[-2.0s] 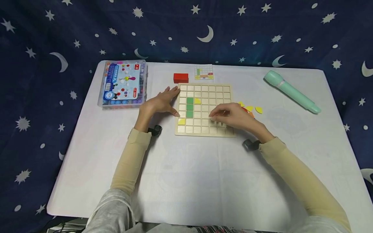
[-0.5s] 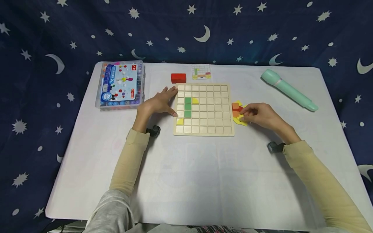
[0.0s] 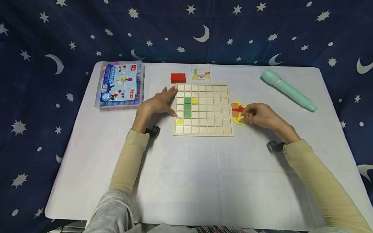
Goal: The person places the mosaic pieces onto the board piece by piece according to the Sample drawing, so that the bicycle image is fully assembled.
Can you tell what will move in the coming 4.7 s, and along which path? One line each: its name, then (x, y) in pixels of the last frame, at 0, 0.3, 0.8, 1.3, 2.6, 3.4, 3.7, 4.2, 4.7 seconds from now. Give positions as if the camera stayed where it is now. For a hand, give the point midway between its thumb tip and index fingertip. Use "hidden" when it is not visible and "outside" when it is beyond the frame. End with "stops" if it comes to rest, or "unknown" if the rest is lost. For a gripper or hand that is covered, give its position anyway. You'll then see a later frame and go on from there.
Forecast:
yellow quarter-circle tile: (240, 119) (238, 119) (232, 116) (222, 115) (196, 117) (186, 122) stops
right hand: (244, 119) (242, 119) (233, 117) (223, 116) (196, 115) (187, 121) (188, 121) (193, 119) (210, 115)

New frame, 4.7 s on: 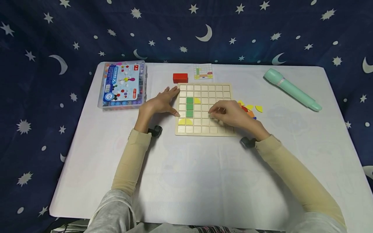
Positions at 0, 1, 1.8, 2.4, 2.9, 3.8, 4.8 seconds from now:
yellow quarter-circle tile: (249, 107) hidden (250, 107) (249, 107) (244, 105) (211, 110) (191, 123)
right hand: (213, 115) (248, 107) (253, 107) (252, 107) (245, 103) (212, 108) (191, 122)

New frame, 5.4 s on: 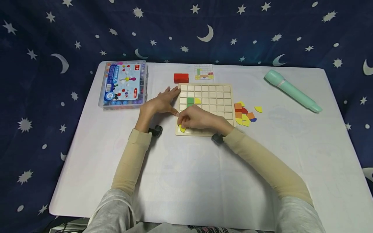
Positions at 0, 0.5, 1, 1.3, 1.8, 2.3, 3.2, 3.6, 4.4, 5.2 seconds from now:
right hand: (181, 126) (181, 129) (185, 125) (185, 124) (196, 119) (218, 115) (246, 107) (247, 104) stops

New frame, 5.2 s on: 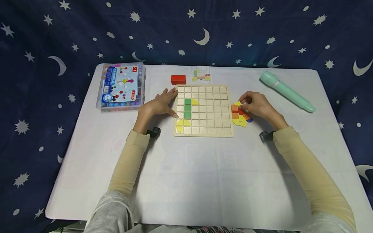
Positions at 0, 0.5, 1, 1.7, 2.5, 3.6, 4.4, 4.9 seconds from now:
yellow quarter-circle tile: (237, 105) (237, 103) (226, 107) (207, 119) (190, 128) (186, 129) stops
right hand: (242, 104) (242, 101) (230, 105) (209, 118) (192, 126) (188, 128) (191, 123) (209, 119)

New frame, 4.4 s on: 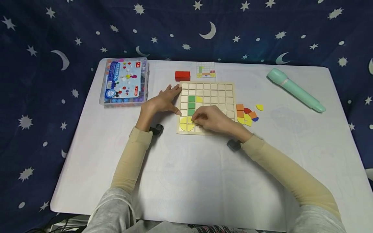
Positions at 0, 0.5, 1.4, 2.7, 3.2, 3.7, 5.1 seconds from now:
orange square tile: (240, 107) (240, 107) (240, 108) (241, 106) (232, 103) (220, 105) (201, 120)
right hand: (195, 122) (214, 118) (240, 106) (246, 104) (236, 99) (223, 102) (203, 120)

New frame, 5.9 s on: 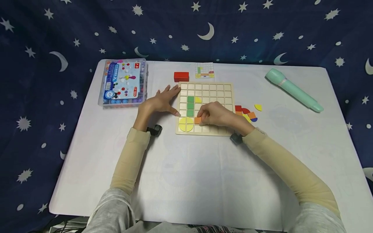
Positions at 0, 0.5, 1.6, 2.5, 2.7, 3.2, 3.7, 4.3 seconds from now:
orange square tile: (252, 115) (252, 115) hidden (251, 115) (252, 115) (254, 117) (253, 114) (244, 112)
right hand: (201, 122) (206, 121) (242, 117) (255, 113) (255, 115) (256, 116) (256, 113) (247, 109)

